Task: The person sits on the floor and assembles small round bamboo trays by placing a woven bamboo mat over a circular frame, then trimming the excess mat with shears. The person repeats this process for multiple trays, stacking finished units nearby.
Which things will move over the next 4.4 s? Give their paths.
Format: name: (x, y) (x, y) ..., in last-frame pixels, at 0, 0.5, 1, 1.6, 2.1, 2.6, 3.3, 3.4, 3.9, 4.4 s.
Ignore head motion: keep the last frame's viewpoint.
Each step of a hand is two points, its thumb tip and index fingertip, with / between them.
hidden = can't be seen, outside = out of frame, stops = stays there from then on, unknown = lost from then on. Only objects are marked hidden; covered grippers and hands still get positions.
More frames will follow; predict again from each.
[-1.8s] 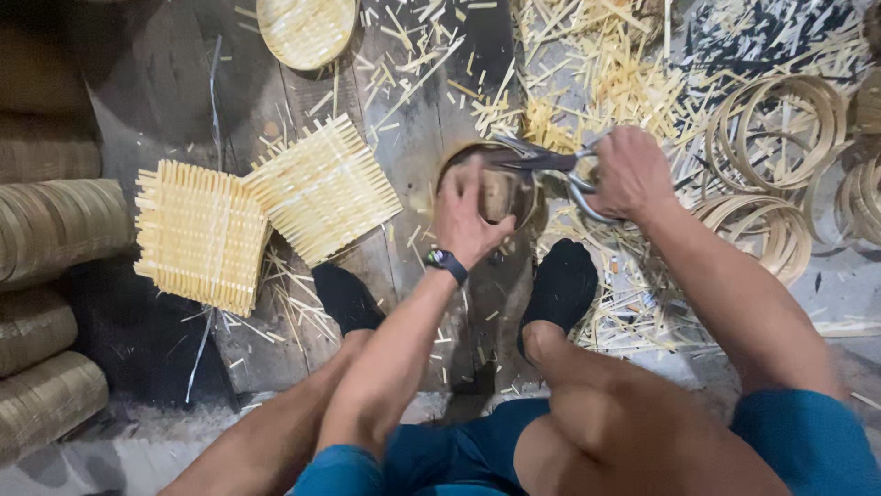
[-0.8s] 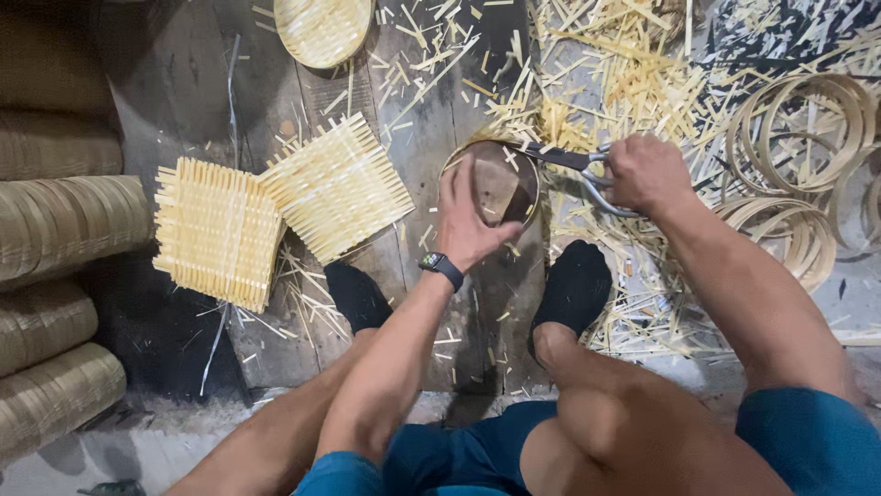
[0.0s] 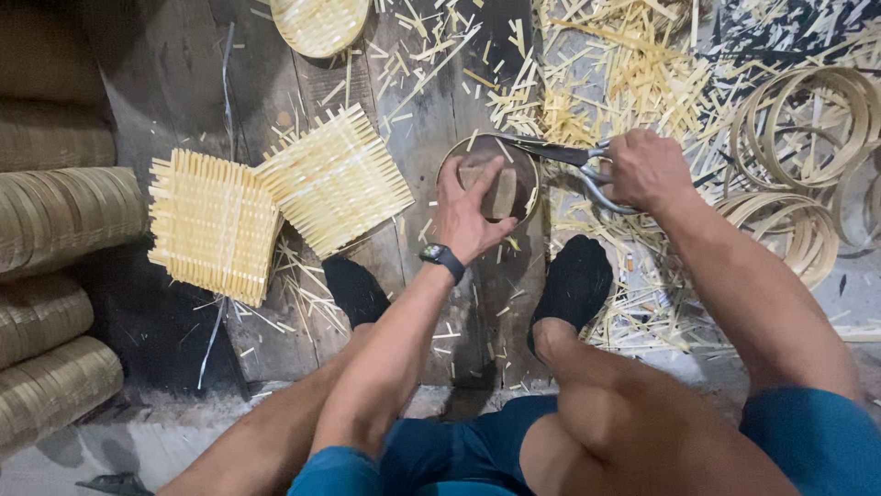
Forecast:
large metal shears: (578, 157) (643, 125) (661, 128) stops
round wooden mold with block handle: (491, 185) (501, 192) (510, 202) (512, 195) (508, 192) (525, 188) (607, 195) (609, 194) (628, 203) (602, 193)
small round bamboo tray: (489, 185) (498, 192) (506, 203) (513, 194) (509, 190) (508, 168) (481, 178) (488, 144) outside outside
left hand: (505, 223)/(500, 159) (488, 167)/(475, 139) (497, 154)/(489, 151) (468, 191)/(459, 191) (485, 225)/(494, 233) (491, 196)/(484, 175) (492, 229)/(499, 205) (466, 203)/(479, 180) (346, 41)/(352, 24) (346, 48)/(351, 28)
right hand: (595, 170)/(620, 156) (633, 160)/(674, 144) (543, 173)/(553, 177) (554, 202)/(556, 208) (540, 216)/(541, 217) (506, 216)/(549, 179) (631, 197)/(628, 183) (639, 204)/(641, 186) (656, 215)/(657, 201) (627, 205)/(635, 186)

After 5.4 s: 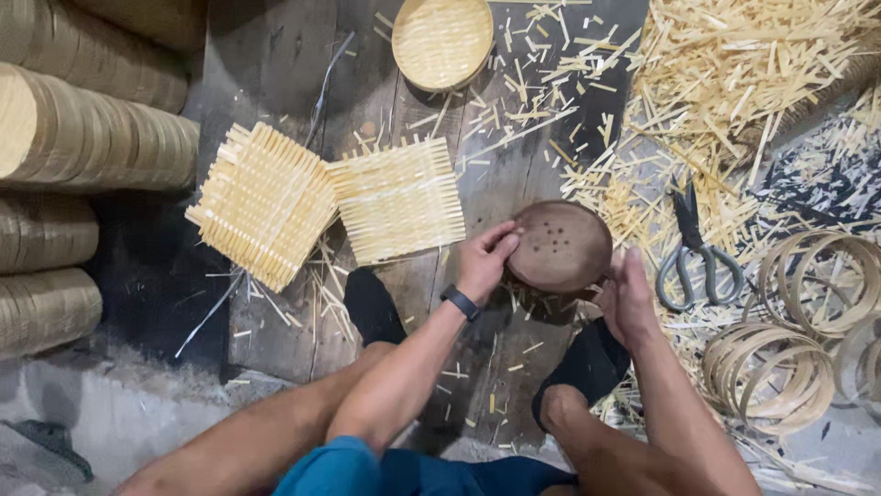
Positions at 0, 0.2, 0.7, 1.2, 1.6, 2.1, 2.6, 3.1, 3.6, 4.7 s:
woven bamboo mat (tray base): (398, 200) (398, 200) (470, 191) (542, 255) (532, 239) (547, 249) stops
thin bamboo hoop: hidden hidden hidden hidden hidden hidden hidden outside outside (568, 457)
bunch of bamboo hoops: (819, 282) (819, 282) (819, 282) (819, 282) (819, 282) (852, 297) (803, 301) stops
left hand: (521, 245)/(520, 231) (482, 249)/(487, 217) (453, 253)/(462, 238) (490, 245)/(480, 231) (478, 239)/(475, 230) (439, 220)/(421, 205) (419, 207)/(399, 190) (412, 209)/(397, 194) (612, 238)/(625, 207) (520, 253)/(522, 323)
right hand: (629, 252)/(580, 249) (582, 267)/(569, 272) (641, 280)/(605, 273) (585, 276)/(592, 266) (579, 259)/(590, 249) (824, 323)/(819, 320) (800, 336)/(804, 340) (848, 320)/(867, 325) outside (528, 371)/(535, 361)

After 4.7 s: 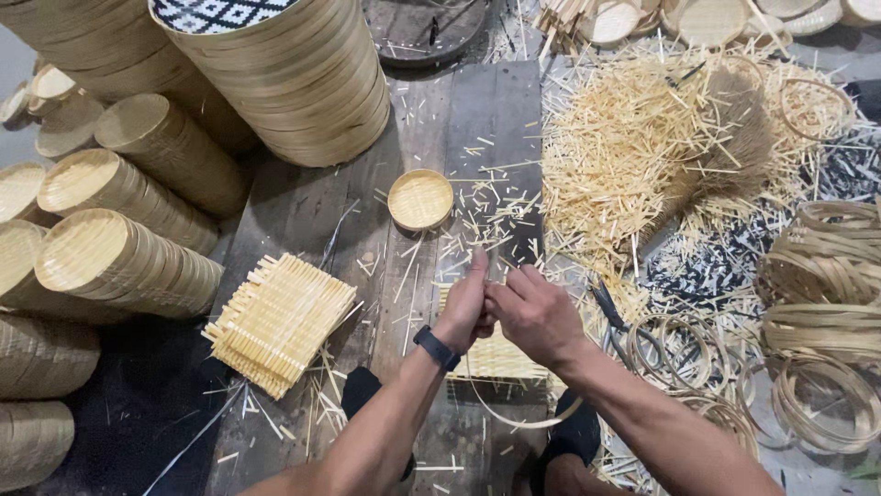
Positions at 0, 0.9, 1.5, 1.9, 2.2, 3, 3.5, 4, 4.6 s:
woven bamboo mat (tray base): (496, 344) (496, 344) (496, 344) (496, 344) (496, 344) (487, 318) (496, 307) (495, 312) (485, 317)
thin bamboo hoop: (523, 365) (497, 299) (484, 301) (482, 314) (484, 316) (488, 327) (492, 314) (491, 319) (484, 321)
left hand: (476, 248)/(482, 294) (461, 244)/(457, 262) (445, 289)/(442, 285) (447, 314)/(441, 305) (448, 317)/(439, 309) (451, 326)/(441, 321) (482, 277)/(484, 276) (482, 280)/(483, 278) (476, 284)/(473, 290)
right hand: (491, 301)/(493, 291) (533, 257)/(543, 283) (520, 297)/(524, 295) (520, 310)/(524, 304) (520, 311)/(524, 305) (523, 319)/(528, 315) (479, 355)/(477, 370) (488, 359)/(487, 372) (492, 278)/(498, 285)

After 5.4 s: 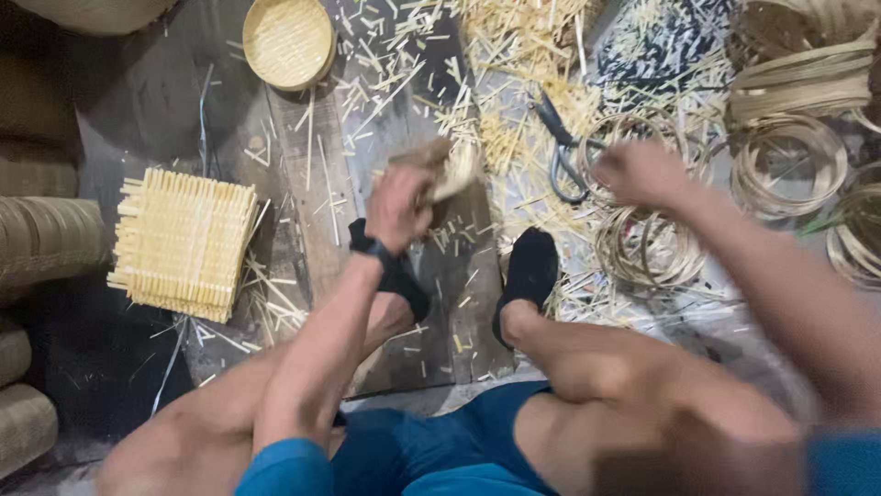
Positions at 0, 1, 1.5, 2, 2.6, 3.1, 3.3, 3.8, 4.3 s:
large metal shears: (564, 142) (555, 170) (511, 163) (516, 163) (508, 165) (515, 161) (503, 162) (520, 161) (518, 156)
round wooden mold with block handle: (424, 165) (444, 190) stops
woven bamboo mat (tray base): (452, 171) (443, 187) stops
left hand: (421, 208)/(429, 184) (451, 216)/(452, 160) (459, 209)/(434, 159) (447, 217)/(457, 164) (464, 216)/(441, 161) (470, 210)/(426, 159) (464, 208)/(427, 159) (455, 218)/(444, 161) (475, 209)/(419, 161)
right hand: (599, 177)/(607, 171) (548, 207)/(566, 206) (522, 187)/(546, 171) (527, 184)/(549, 168) (528, 181)/(543, 173) (531, 183)/(545, 172) (530, 184)/(545, 173) (533, 186)/(546, 179) (529, 180)/(545, 173)

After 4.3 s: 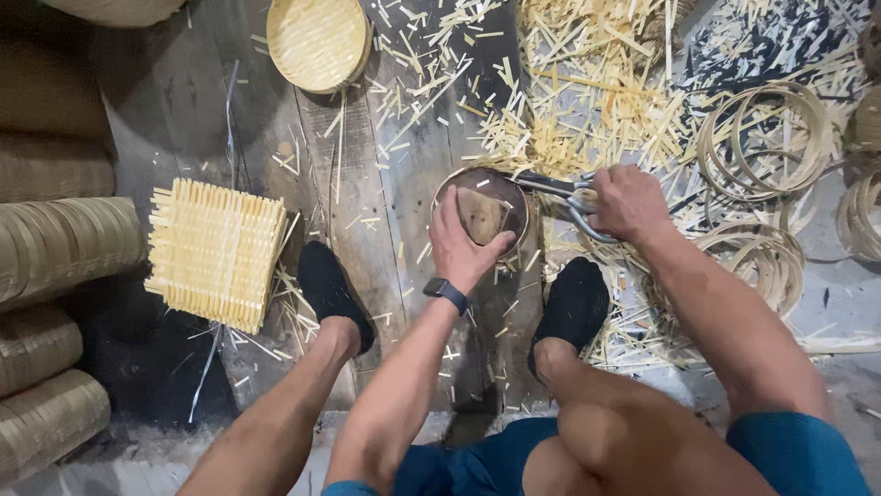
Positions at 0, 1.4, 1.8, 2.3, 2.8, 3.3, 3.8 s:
large metal shears: (564, 189) (605, 164) (614, 150) stops
round wooden mold with block handle: (482, 212) (488, 222) (500, 233) (503, 221) (508, 189) (514, 180) (523, 208)
woven bamboo mat (tray base): (480, 212) (488, 221) (500, 231) (500, 221) (504, 198) (509, 191) (508, 207)
left hand: (509, 240)/(449, 183) (463, 187)/(448, 177) (483, 182)/(479, 181) (463, 221)/(462, 220) (479, 222)/(491, 222) (482, 207)/(488, 216) (495, 212)/(480, 205)
right hand: (578, 201)/(600, 191) (600, 205)/(631, 170) (527, 200)/(534, 203) (543, 224)/(543, 228) (535, 215)/(537, 222) (534, 220)/(535, 220) (514, 229)/(530, 205)

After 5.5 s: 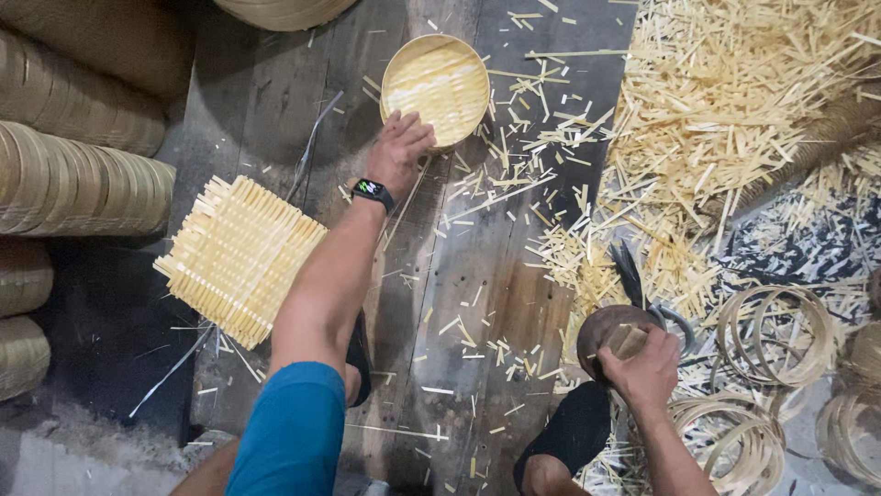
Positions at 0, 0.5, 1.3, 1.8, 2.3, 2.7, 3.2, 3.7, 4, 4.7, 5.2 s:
round wooden mold with block handle: (619, 343) (623, 338) (519, 322) (519, 319) (519, 319) (519, 319) (519, 319) (519, 319) hidden hidden hidden
woven bamboo mat (tray base): (435, 91) (427, 96) (427, 127) stops
bunch of bamboo hoops: (775, 335) (775, 335) (775, 335) (775, 335) (775, 335) (775, 335) (775, 335) (775, 335) (775, 335) (775, 335) (807, 349)
square woven bamboo mat: (242, 259) (242, 259) (242, 259) (248, 259) (304, 252) (340, 195) (370, 227) (279, 272) stops
square woven bamboo mat: hidden hidden hidden hidden hidden hidden (445, 300) (445, 288) (509, 322) (513, 318) (502, 322)
left hand: (414, 149)/(433, 140) (405, 149)/(422, 143) (475, 283)/(465, 267) (283, 284)/(254, 254) (338, 291)/(330, 277) (356, 291)/(354, 275) (350, 294)/(345, 285) (465, 355)/(446, 291) (481, 376)/(500, 368) (455, 317)/(451, 308) (427, 292)/(394, 265)
right hand: (605, 347)/(648, 327) (609, 347)/(653, 324) (561, 320)/(559, 314) (582, 342)/(574, 344) (580, 342)/(573, 343) (604, 328)/(595, 321) (603, 331)/(585, 325) (596, 331)/(579, 328) (588, 321)/(572, 321) (564, 332)/(571, 320) (801, 381)/(799, 386)

